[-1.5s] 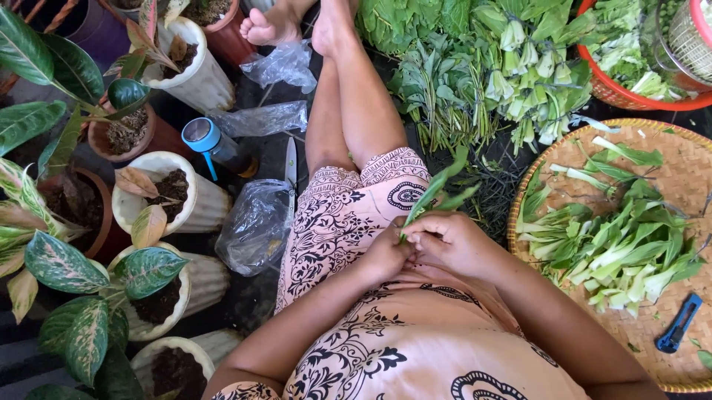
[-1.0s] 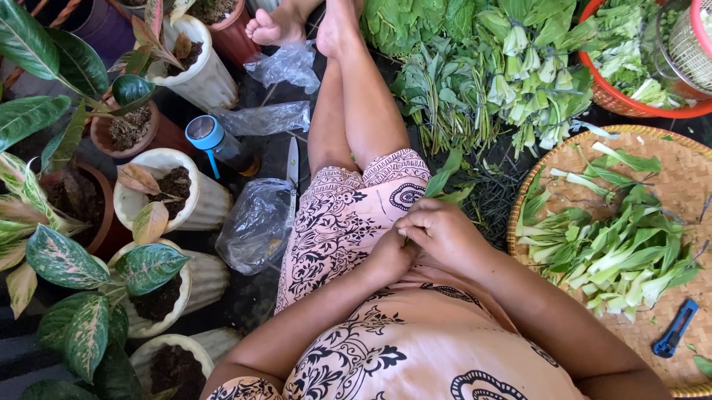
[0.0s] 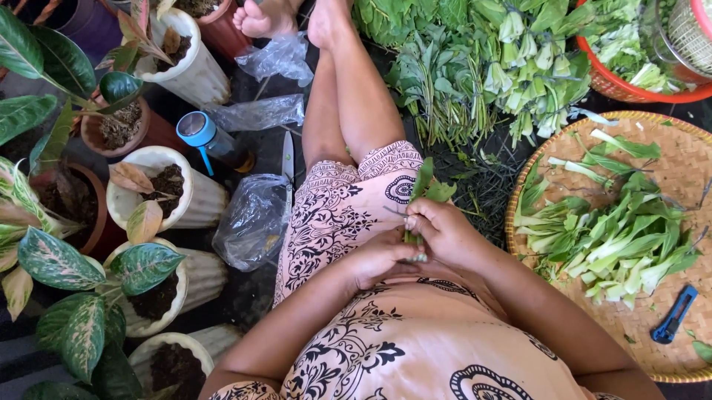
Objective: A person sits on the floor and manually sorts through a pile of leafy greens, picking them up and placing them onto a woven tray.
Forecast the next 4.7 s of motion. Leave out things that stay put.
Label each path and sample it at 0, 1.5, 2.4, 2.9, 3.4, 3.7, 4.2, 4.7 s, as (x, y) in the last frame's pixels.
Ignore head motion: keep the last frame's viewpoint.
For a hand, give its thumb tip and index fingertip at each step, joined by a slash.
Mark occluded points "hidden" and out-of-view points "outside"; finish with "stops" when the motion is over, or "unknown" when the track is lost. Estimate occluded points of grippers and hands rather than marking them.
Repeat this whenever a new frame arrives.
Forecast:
bunch of leafy bok choy: (421, 206) (421, 214) (422, 215) (411, 217) stops
thin dark tie string: hidden hidden hidden (381, 214) (410, 244) hidden hidden hidden
left hand: (422, 248)/(421, 232) (413, 252)/(414, 253) (412, 246)/(401, 253) (402, 242)/(405, 240) (408, 245)/(408, 244) (410, 246)/(411, 243) (403, 241)/(405, 240) (405, 244)/(405, 242)
right hand: (409, 220)/(405, 221) (417, 230)/(414, 228) (414, 239)/(412, 238) (415, 251)/(418, 247) (414, 251)/(417, 246) (413, 249)/(421, 248) (415, 247)/(416, 248) (417, 246)/(423, 248)

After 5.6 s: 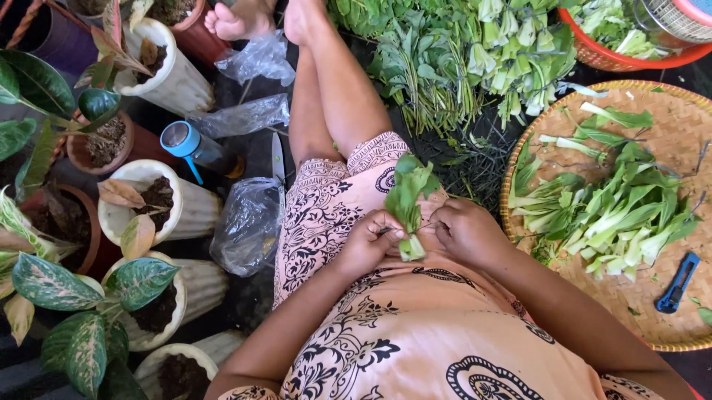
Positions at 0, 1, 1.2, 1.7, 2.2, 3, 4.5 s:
thin dark tie string: (419, 228) (406, 230) (403, 235) (401, 234) (400, 234) hidden (403, 232)
left hand: (406, 235)/(402, 232) (400, 228)/(403, 228) (398, 225)/(400, 226) (402, 233)/(400, 230) (393, 228)/(394, 226) (394, 231)/(394, 217) (387, 228)/(389, 227)
right hand: (439, 225)/(442, 228) (411, 233)/(410, 228) (411, 236)/(408, 235) (410, 237)/(414, 234) (407, 234)/(411, 232) (406, 239)/(415, 241) (424, 231)/(418, 224)

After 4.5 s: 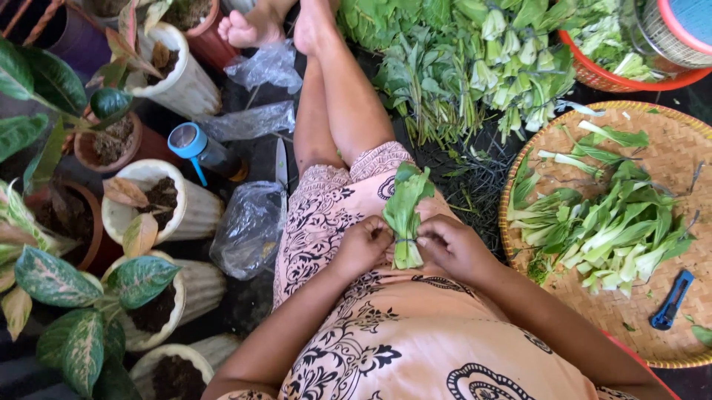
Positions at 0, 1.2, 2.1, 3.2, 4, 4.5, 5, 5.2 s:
small bunch of bok choy: hidden hidden hidden hidden (596, 213) (650, 208) (624, 215) (608, 232)
thin dark tie string: hidden hidden (432, 229) (409, 228) stops
left hand: (388, 235)/(390, 234) (391, 219)/(398, 216) (425, 237)/(424, 200) (385, 243)/(385, 235) stops
right hand: (426, 239)/(420, 232) (495, 182)/(500, 183) (460, 214)/(452, 210) (590, 228)/(618, 243) (572, 225)/(586, 233) (634, 226)/(642, 230) (604, 240)/(615, 248) (585, 249)/(598, 263)

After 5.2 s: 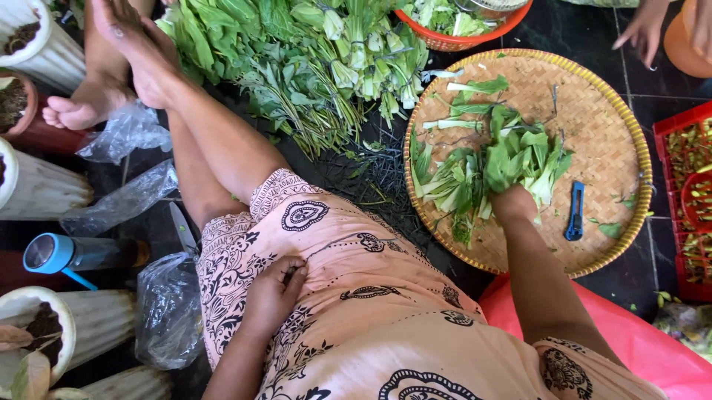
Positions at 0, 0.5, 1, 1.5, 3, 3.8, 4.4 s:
small bunch of bok choy: (504, 170) (495, 169) (466, 155) (314, 230) (287, 252) (298, 245) (290, 250)
thin dark tie string: (320, 250) (317, 250) (311, 251) (305, 253) (279, 280) (277, 271) (278, 270)
left hand: (304, 274)/(302, 265) (302, 274)/(301, 264) (302, 271)/(301, 265) (297, 269)/(296, 265) (276, 286)/(274, 278) (289, 269)/(257, 244) (291, 268)/(265, 247)
right hand: (492, 192)/(508, 199) (489, 193)/(498, 200) (455, 166)/(456, 172) (337, 257)/(330, 242) (314, 257)/(313, 252) (336, 259)/(337, 241) (316, 261)/(313, 260)

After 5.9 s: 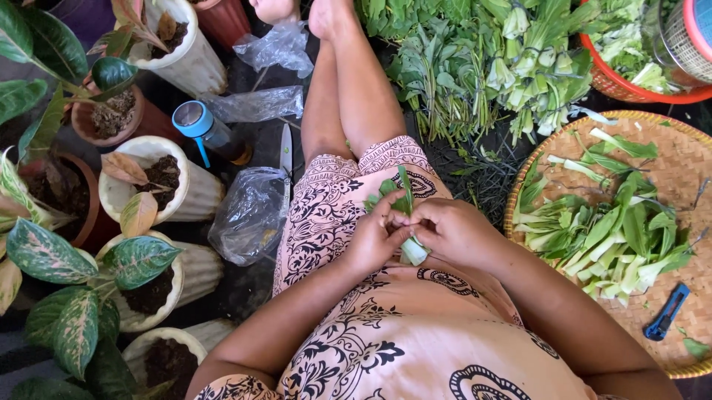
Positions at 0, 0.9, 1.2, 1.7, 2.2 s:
small bunch of bok choy: (402, 214) (406, 205) (411, 209) (415, 208) (416, 207)
thin dark tie string: hidden hidden (424, 195) (389, 236) hidden
left hand: (411, 231)/(402, 192) (398, 221)/(390, 190) (401, 228)/(394, 195) (407, 231)/(407, 206) (402, 224)/(406, 221)
right hand: (418, 233)/(415, 228) (416, 236)/(415, 233) (421, 232)/(425, 226) stops

